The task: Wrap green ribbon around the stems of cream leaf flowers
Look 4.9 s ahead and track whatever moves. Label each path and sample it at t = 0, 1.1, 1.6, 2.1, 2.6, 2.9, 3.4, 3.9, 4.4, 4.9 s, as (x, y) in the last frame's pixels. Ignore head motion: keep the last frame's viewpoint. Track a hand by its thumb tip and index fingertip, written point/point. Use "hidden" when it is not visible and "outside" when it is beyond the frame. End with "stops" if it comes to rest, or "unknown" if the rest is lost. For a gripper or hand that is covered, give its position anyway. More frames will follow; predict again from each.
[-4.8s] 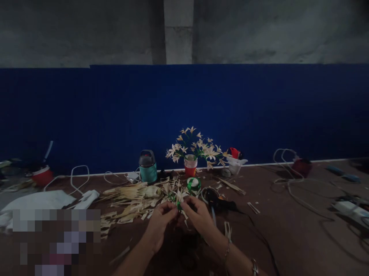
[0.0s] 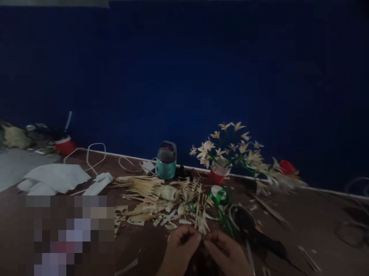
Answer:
cream leaf flower with stem: (201, 223) (207, 228) (206, 228) stops
left hand: (203, 234)/(201, 243) (208, 242)/(202, 247) (204, 239)/(200, 247) (206, 242)/(202, 249) (208, 243)/(206, 248) (204, 238)/(203, 245) (203, 236)/(203, 244) (205, 239)/(208, 249) (204, 241)/(204, 242) (206, 238)/(203, 244)

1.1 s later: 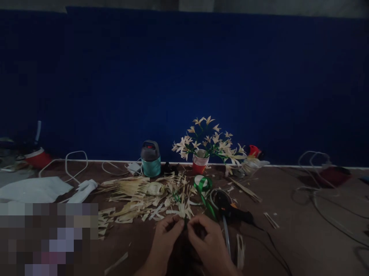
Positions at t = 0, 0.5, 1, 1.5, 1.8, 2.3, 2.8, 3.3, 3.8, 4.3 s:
left hand: (185, 221)/(182, 227) (182, 220)/(181, 227) (184, 221)/(183, 229) (185, 221)/(185, 226) (182, 218)/(183, 225) (182, 217)/(183, 224) (183, 219)/(186, 227) (183, 221)/(184, 222) (184, 218)/(183, 224) (186, 222)/(184, 219)

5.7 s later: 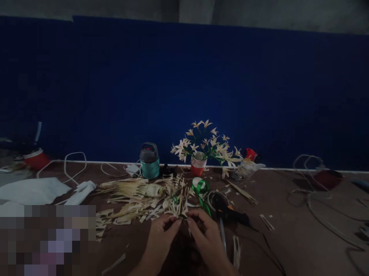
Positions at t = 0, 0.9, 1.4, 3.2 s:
cream leaf flower with stem: (180, 212) (185, 216) stops
short green ribbon strip: (183, 219) hidden hidden (196, 241)
left hand: (181, 221)/(179, 226) (185, 230)/(185, 233) (184, 234)/(183, 236) (188, 231)/(185, 239)
right hand: (189, 219)/(186, 217) (184, 226)/(190, 230) (186, 230)/(191, 233) (184, 229)/(190, 231)

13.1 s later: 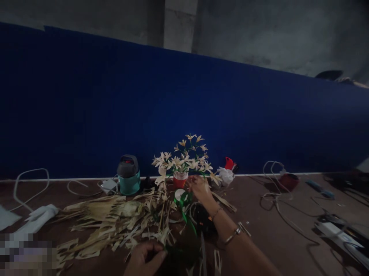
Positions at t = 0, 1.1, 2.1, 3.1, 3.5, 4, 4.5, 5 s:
cream leaf flower with stem: (164, 237) (160, 230) (163, 235) (165, 237) (165, 238) (166, 235) (166, 237) (170, 242)
short green ribbon strip: (175, 254) (163, 244) (165, 250) hidden hidden (162, 255) (164, 256) hidden
left hand: (164, 251)/(162, 255) (161, 244)/(163, 248) (166, 250)/(166, 262) (164, 259)/(164, 263) (163, 256)/(163, 262) (164, 259)/(165, 264) (164, 254)/(168, 260) (163, 256)/(167, 261)
right hand: (188, 179)/(187, 182) (164, 247)/(166, 254) (166, 244)/(164, 245) (167, 253)/(173, 251) (166, 254)/(173, 253) (165, 248)/(171, 251) (167, 255)/(170, 246) (165, 255)/(168, 244)

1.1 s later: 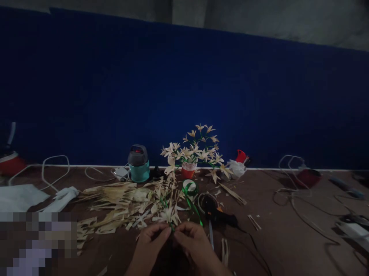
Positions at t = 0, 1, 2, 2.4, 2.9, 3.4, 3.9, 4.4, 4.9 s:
cream leaf flower with stem: (169, 216) (172, 221) (174, 222) (174, 223) (175, 221) (175, 223) (179, 228) (178, 228) (179, 225)
short green ribbon strip: (172, 228) (174, 234) hidden hidden (172, 238) (173, 240) hidden hidden hidden
left hand: (171, 228)/(172, 232) (175, 234)/(175, 244) (173, 241)/(173, 245) (172, 239)/(172, 244) (173, 242)/(174, 246) (173, 237)/(177, 243) (172, 239)/(176, 244) (171, 236)/(175, 241) (171, 242)/(175, 244)
right hand: (173, 232)/(175, 238) (175, 229)/(173, 230) (176, 237)/(182, 236) (176, 237)/(182, 238) (174, 232)/(180, 235) (176, 239)/(180, 232) (175, 238)/(177, 229) (175, 240)/(177, 229) (176, 236)/(181, 232)

